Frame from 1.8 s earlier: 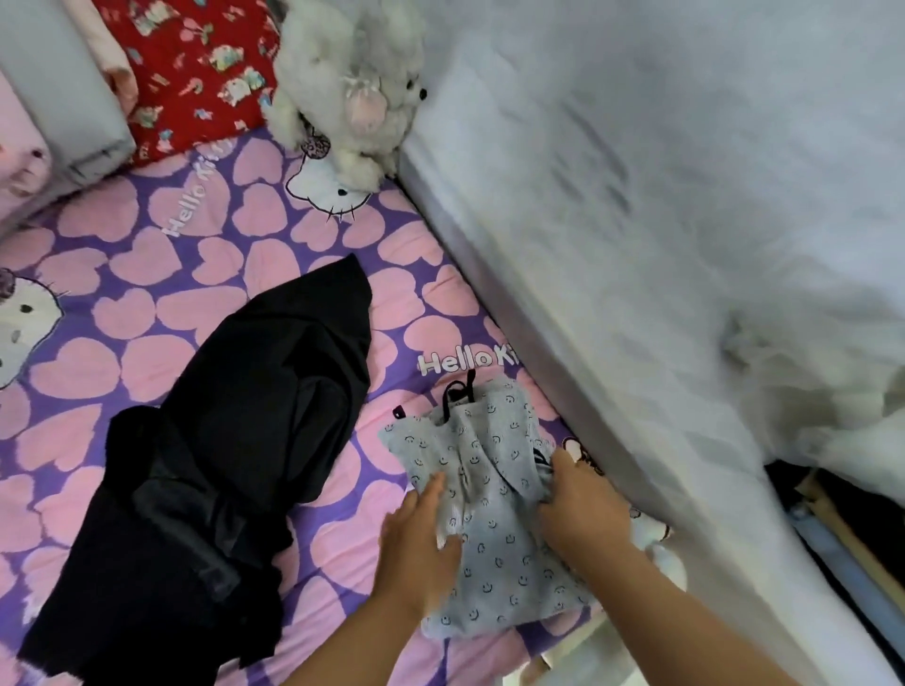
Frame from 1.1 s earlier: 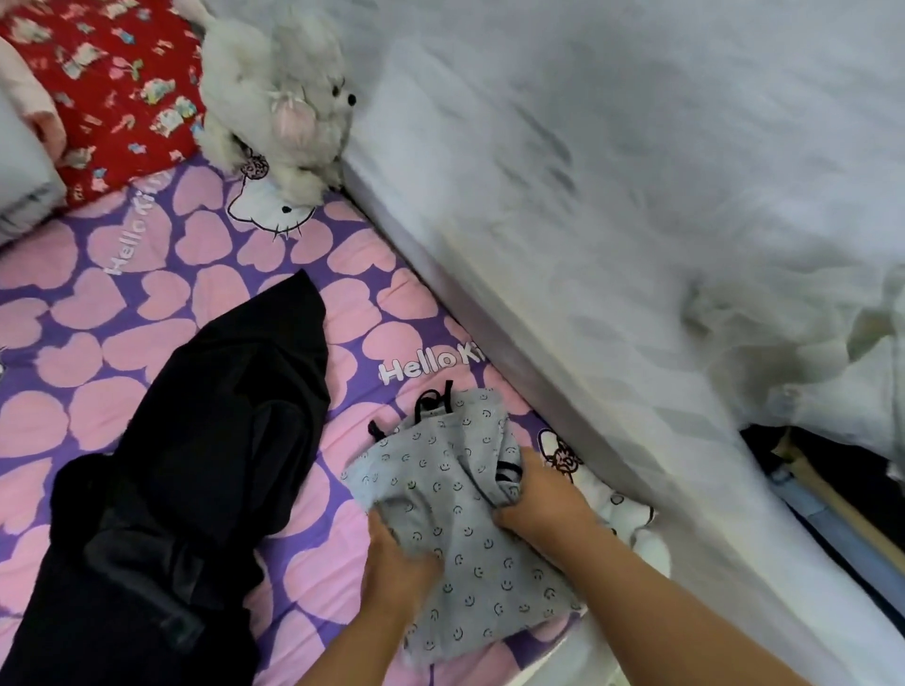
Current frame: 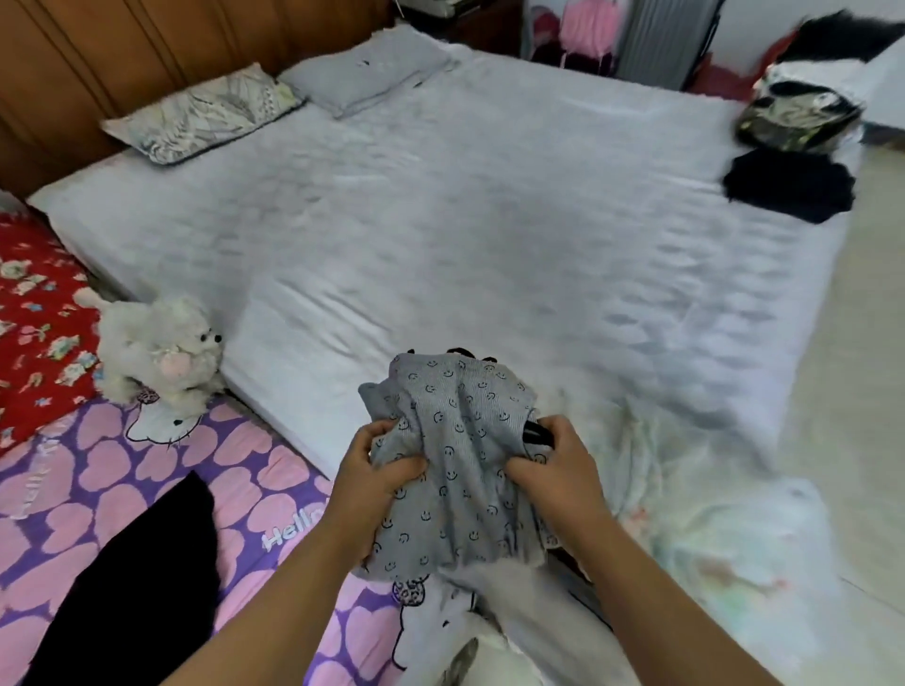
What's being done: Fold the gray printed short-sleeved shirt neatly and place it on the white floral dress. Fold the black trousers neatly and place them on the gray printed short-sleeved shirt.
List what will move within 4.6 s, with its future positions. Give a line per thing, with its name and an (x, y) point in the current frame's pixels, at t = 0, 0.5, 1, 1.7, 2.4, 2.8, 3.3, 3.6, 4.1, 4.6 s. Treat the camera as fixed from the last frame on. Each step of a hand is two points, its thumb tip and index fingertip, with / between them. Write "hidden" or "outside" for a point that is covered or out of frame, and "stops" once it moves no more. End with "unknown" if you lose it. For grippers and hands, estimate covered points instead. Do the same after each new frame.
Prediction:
gray smiley-print shirt: (455, 467) (760, 419) (699, 533) (691, 522) hidden hidden hidden hidden hidden hidden
black trousers: (134, 601) (134, 601) (134, 601) (134, 601) (134, 601) (134, 601) outside outside outside outside
left hand: (428, 467)/(405, 427) (696, 370)/(677, 335) (664, 511)/(667, 455) (611, 480)/(590, 435) outside outside outside outside outside unknown
right hand: (503, 459)/(522, 427) (838, 404)/(889, 382) (702, 522)/(720, 470) (651, 499)/(666, 454) outside outside outside outside outside outside

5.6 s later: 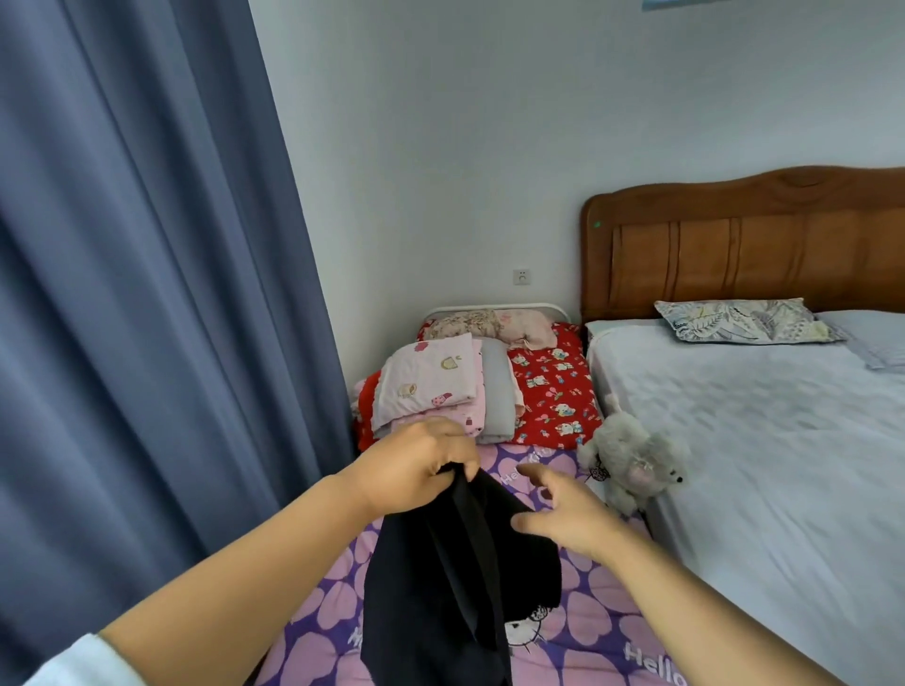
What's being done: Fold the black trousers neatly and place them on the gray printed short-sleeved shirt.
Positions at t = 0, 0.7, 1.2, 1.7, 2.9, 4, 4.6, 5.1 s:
black trousers: (460, 580) (529, 556) (532, 536) (558, 560) (477, 542) (512, 549) (513, 552) (478, 531)
left hand: (446, 462)/(469, 470) (502, 448)/(500, 449) (504, 429)/(507, 394) (537, 478)/(537, 490) (389, 477)/(368, 467) (405, 452)/(406, 462) (500, 430)/(502, 432) (449, 439)/(455, 439)
right hand: (508, 521)/(515, 464) (475, 418)/(466, 415) (562, 453)/(543, 442) (547, 452)/(541, 446) (651, 465)/(659, 462) (649, 454)/(645, 447) (510, 477)/(491, 441) (505, 485)/(512, 469)

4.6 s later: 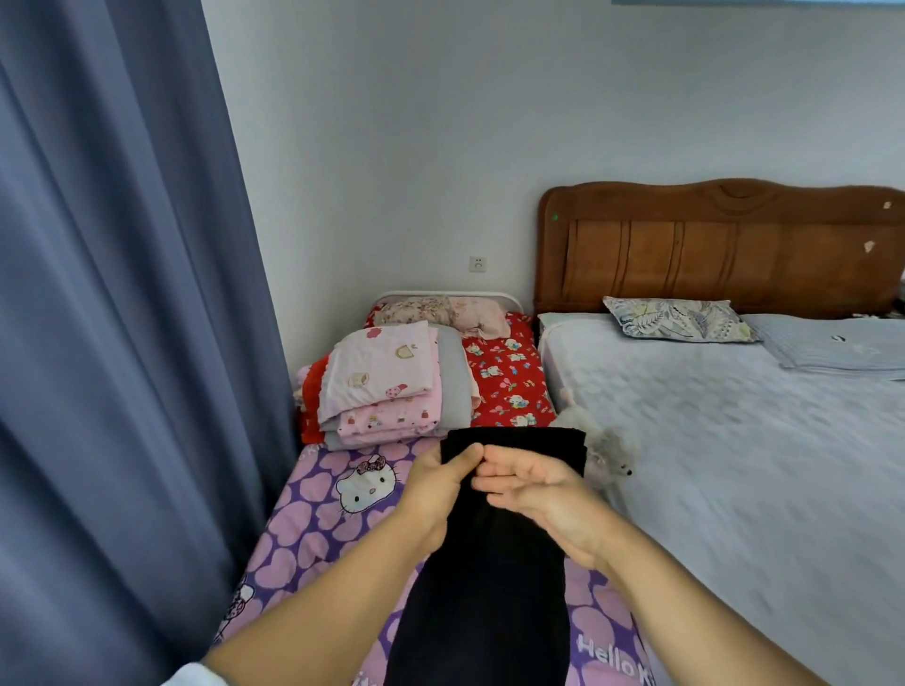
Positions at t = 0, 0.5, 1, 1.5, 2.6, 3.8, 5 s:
black trousers: (492, 573) (446, 536) (426, 452) (432, 571) (446, 646) (461, 648) outside
left hand: (486, 443)/(487, 445) (422, 448)/(428, 447) (396, 418)/(401, 403) (396, 622)/(407, 607) (443, 668)/(440, 635) (416, 643)/(431, 608) outside
right hand: (497, 498)/(476, 456) (485, 500)/(487, 478) (465, 433)/(468, 417) (474, 642)/(464, 630) (453, 661)/(458, 648) (503, 656)/(490, 638) outside

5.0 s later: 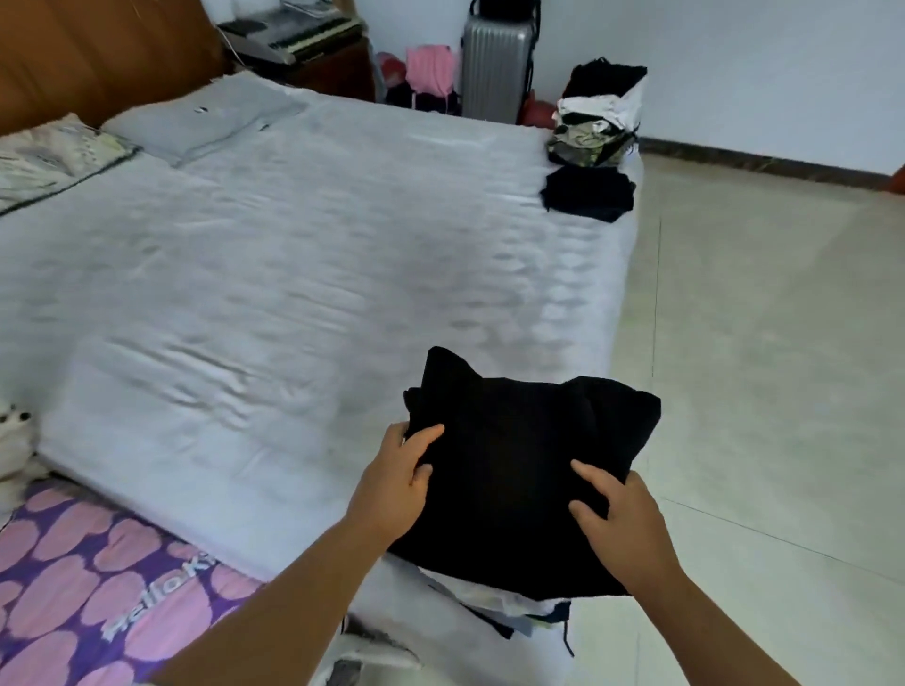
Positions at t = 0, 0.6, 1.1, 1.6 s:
black trousers: (520, 478) (523, 495) (502, 492) (502, 492)
left hand: (423, 458)/(438, 416) (462, 481)/(453, 433) (506, 506)/(502, 456) (465, 471)/(463, 446)
right hand: (572, 499)/(573, 451) (568, 520)/(604, 468) (512, 510)/(533, 467) (512, 488)/(517, 480)

